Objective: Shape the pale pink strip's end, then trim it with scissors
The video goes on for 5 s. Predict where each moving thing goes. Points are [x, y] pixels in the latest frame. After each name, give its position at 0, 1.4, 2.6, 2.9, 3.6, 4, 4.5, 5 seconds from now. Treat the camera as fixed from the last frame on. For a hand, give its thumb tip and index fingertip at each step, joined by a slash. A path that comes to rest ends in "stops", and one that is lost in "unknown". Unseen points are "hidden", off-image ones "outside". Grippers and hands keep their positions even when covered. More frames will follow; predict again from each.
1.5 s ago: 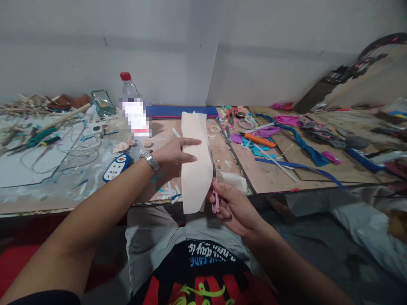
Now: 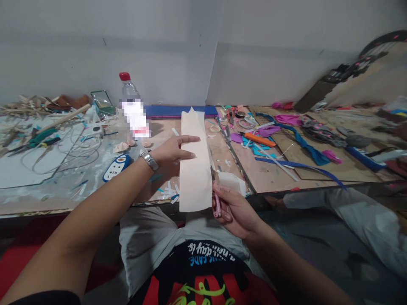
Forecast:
pink-handled scissors: [215, 189] [215, 183] [214, 183] [214, 184] [214, 183] [214, 182] [215, 178] [214, 177]
right hand: [212, 184]/[211, 198] [212, 178]/[215, 195] [212, 178]/[213, 193] [212, 179]/[213, 192] [212, 180]/[215, 193] [212, 179]/[214, 193] stops

